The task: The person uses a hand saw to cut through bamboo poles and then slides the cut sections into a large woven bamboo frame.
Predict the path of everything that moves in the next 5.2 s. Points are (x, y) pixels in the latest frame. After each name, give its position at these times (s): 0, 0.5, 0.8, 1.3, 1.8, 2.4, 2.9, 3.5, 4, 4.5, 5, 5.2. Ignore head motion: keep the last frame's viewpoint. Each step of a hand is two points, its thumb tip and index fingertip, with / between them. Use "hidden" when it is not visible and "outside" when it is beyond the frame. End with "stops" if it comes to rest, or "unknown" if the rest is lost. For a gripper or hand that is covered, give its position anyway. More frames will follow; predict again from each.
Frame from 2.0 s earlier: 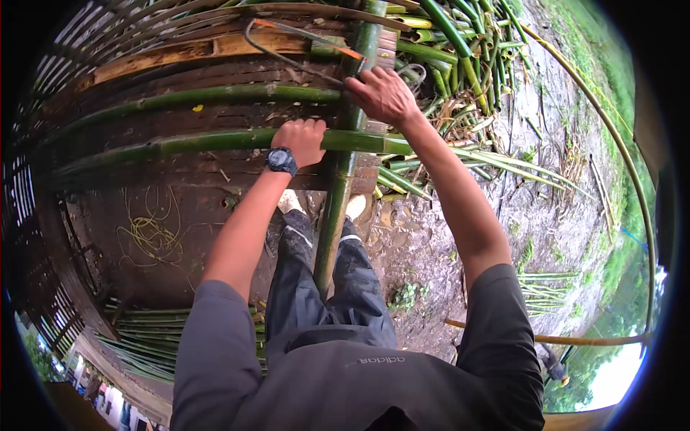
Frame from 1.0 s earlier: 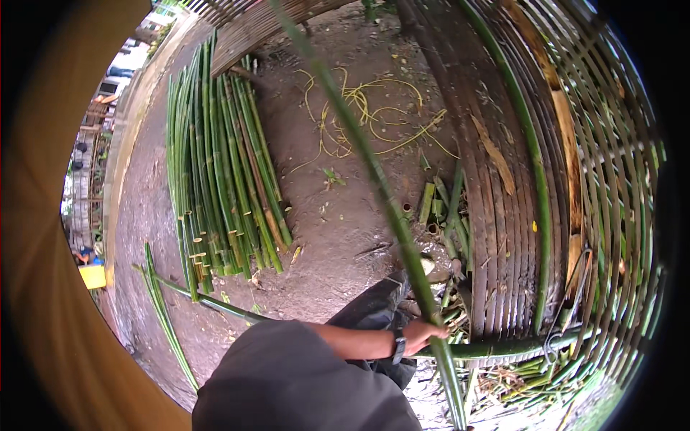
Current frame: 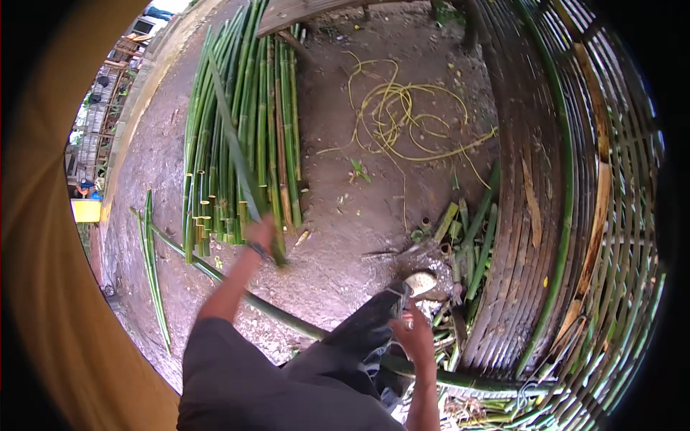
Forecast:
bow saw with orange-tipped blade: (550, 369) (550, 369) (550, 369) (550, 369) (550, 369) (550, 369) (550, 369) (550, 369) (550, 369) (551, 354) (552, 376) (526, 419)
yellow-green bamboo pole: outside outside outside (466, 424) outside outside (480, 274) (546, 304) (543, 308) (544, 290) (536, 296) (521, 320)
left hand: (261, 212)/(264, 219) (381, 308)/(386, 296) (448, 375)/(464, 371) (410, 393)/(419, 392) (398, 426)/(418, 414) (499, 319)/(502, 314) (494, 220)/(502, 228) (544, 197)/(538, 201) (559, 196)/(564, 173) (529, 309)/(534, 316) (525, 333)/(539, 323) (532, 322)/(541, 320)
right hand: (389, 320)/(410, 298) (390, 393)/(392, 390) (399, 383)/(395, 383) (454, 362)/(457, 360) (446, 407)/(451, 408) outside (429, 403)/(439, 401) outside (489, 376)/(502, 375) (510, 384)/(525, 386) (513, 399)/(509, 403) (473, 424)/(464, 423)

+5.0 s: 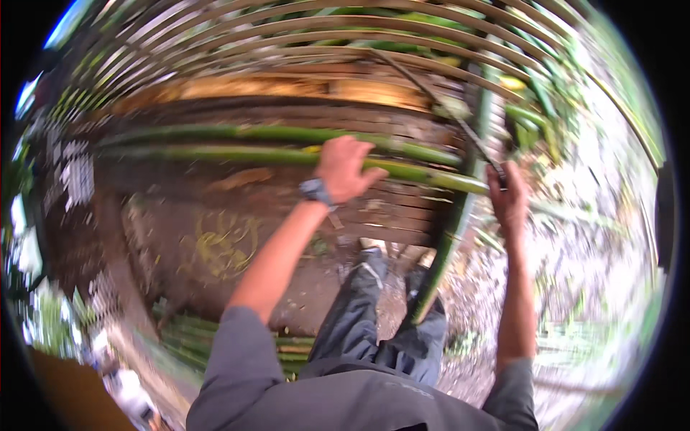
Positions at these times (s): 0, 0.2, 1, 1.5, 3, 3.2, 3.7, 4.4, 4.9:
bow saw with orange-tipped blade: (447, 111) (511, 163) (490, 211) (475, 198) (508, 242) (511, 239) (512, 262) (518, 230) (515, 251)
yellow-green bamboo pole: (329, 161) (370, 168) (408, 171) (413, 164) (432, 216) (433, 214) (430, 216) stops
left hand: (379, 170)/(369, 145) (375, 149)/(376, 131) (401, 177)/(399, 160) (401, 169)/(400, 149) (449, 227)/(459, 213) (426, 221)/(435, 203) (421, 215)/(423, 207) stops
right hand: (487, 170)/(495, 174) (502, 253)/(497, 264) (472, 291)/(466, 297) (464, 269)/(463, 274) (489, 298)/(485, 303) (492, 296)/(489, 299) (499, 309)/(496, 310) (508, 280)/(502, 284) (505, 302)/(500, 304)

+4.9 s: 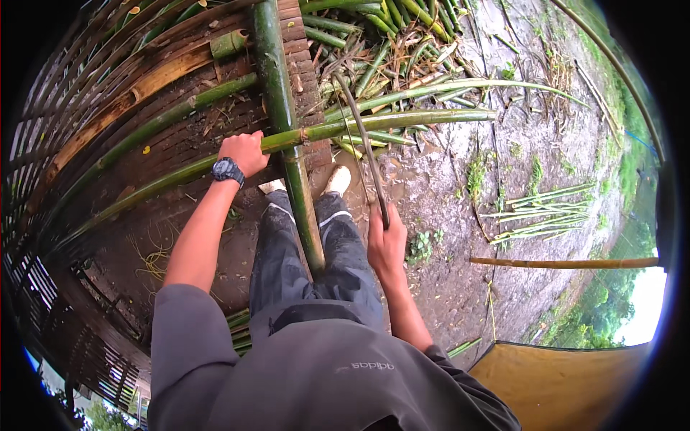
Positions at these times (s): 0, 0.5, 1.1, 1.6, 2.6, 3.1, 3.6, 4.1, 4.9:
bow saw with orange-tipped blade: (362, 142) (357, 106) (362, 103) (361, 129) (364, 128) (356, 91) (364, 99) (357, 84) (351, 78)
yellow-green bamboo pole: (272, 142) (273, 139) (277, 130) (268, 132) (270, 129) (271, 128) (276, 123) stops
left hand: (268, 148)/(259, 137) (262, 146)/(257, 131) (261, 138)/(253, 131) (261, 142)/(251, 132) (262, 132)/(251, 128) (264, 128)/(253, 121) (264, 131)/(254, 123) (264, 123)/(253, 119) (264, 130)/(258, 123)
right hand: (378, 205)/(377, 208) (364, 161)/(365, 168) (372, 177)/(372, 181) (374, 199)/(374, 200) (378, 199)/(377, 203) (365, 147)/(366, 154) (376, 163)/(376, 171) (362, 141)/(362, 150) (359, 136)/(359, 143)

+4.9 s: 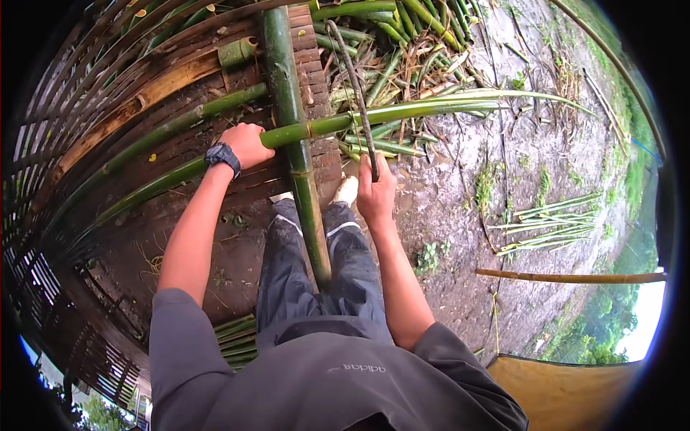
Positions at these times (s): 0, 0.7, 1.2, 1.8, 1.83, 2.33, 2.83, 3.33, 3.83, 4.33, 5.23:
bow saw with orange-tipped blade: (357, 97) (356, 111) (367, 144) (365, 190) (367, 189) (256, 99) (226, 101) stops
yellow-green bamboo pole: (278, 137) (276, 145) (274, 141) (208, 165) (207, 165) (183, 203) (146, 222) (208, 253) (246, 415) hidden hidden
long tapered green bamboo pole: (469, 95) (469, 95) (469, 95) (469, 95) (469, 95) (469, 95) (469, 95) hidden hidden hidden (394, 113)
left hand: (270, 148)/(264, 140) (268, 145)/(259, 138) (270, 145)/(258, 139) (272, 143)/(259, 136) (273, 143)/(260, 136) (270, 171)/(260, 160) (166, 203)/(170, 204) (243, 249)/(240, 237) (227, 408)/(231, 414) (267, 294)/(263, 288) (306, 221)/(287, 208)
right hand: (365, 157)/(366, 163) (365, 153)/(367, 163) (384, 206)/(384, 211) (375, 211)/(378, 216) (379, 215)/(381, 220) (321, 145)/(335, 135) (330, 169)/(309, 138) (459, 119)/(458, 108) (280, 371)/(266, 365) (332, 244)/(328, 237) (360, 119)/(363, 130)

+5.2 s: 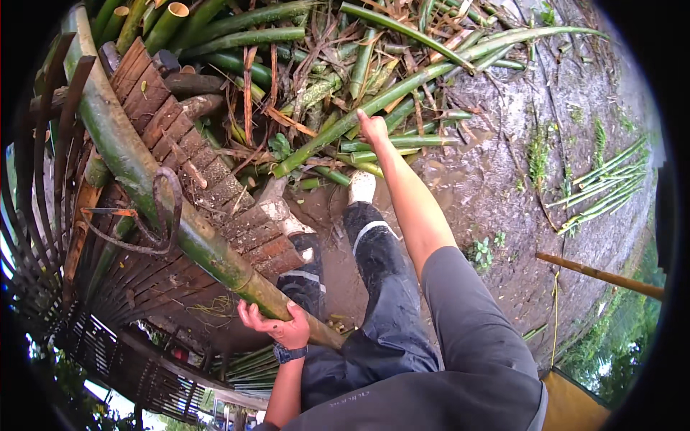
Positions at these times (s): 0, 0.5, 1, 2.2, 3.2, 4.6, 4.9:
bow saw with orange-tipped blade: (135, 221) (135, 221) (135, 221) (135, 221) (135, 221) (135, 221) (153, 166)
long tapered green bamboo pole: (404, 88) (443, 105) (558, 163) (248, 282) (155, 321) (169, 230) (138, 264)
left hand: (289, 300)/(254, 300) (284, 295)/(247, 297) (467, 255)/(464, 199) (190, 369)/(135, 357) (129, 337)/(119, 330) (117, 288)/(108, 284) (120, 281)/(108, 278)
right hand: (359, 108)/(369, 120) (391, 121)/(416, 134) (440, 210)/(443, 203) (495, 163)/(466, 172) (440, 107)/(414, 112) (172, 254)/(175, 241) (230, 161)/(193, 150)

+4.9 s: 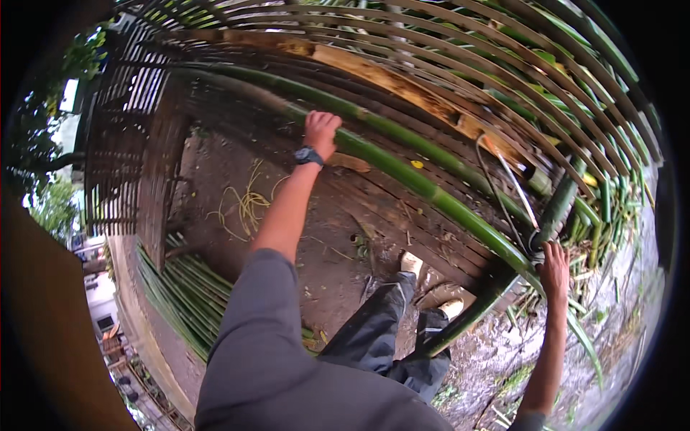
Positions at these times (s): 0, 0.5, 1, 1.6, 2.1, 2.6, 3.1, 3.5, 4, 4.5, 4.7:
bow saw with orange-tipped blade: (509, 194) (523, 190) (522, 234) (511, 264) (516, 276) (508, 272) (513, 256) (506, 281) (521, 320) (530, 310) (529, 313)
long tapered green bamboo pole: (394, 169) (398, 159) (405, 159) (447, 182) (479, 223) (473, 217) (483, 220) (500, 246) (501, 280) (500, 275) (496, 277)
left hand: (334, 134)/(342, 121) (327, 125)/(340, 117) (331, 126)/(349, 117) (343, 121)/(359, 111) (318, 117)/(335, 109) (311, 112)/(328, 103) (336, 123)/(354, 105) (449, 203)/(458, 199) (467, 242)/(474, 242) (466, 238)/(473, 235) (462, 242)/(470, 239)
right hand: (548, 262)/(547, 242) (552, 259)/(552, 255) (510, 307)/(512, 298) (487, 344)/(497, 336) (484, 341)/(475, 338) (480, 341)/(469, 342) (484, 315)/(474, 321) (476, 342)/(465, 342) (504, 366)/(491, 366) (517, 355)/(508, 352) (514, 359)/(506, 357)

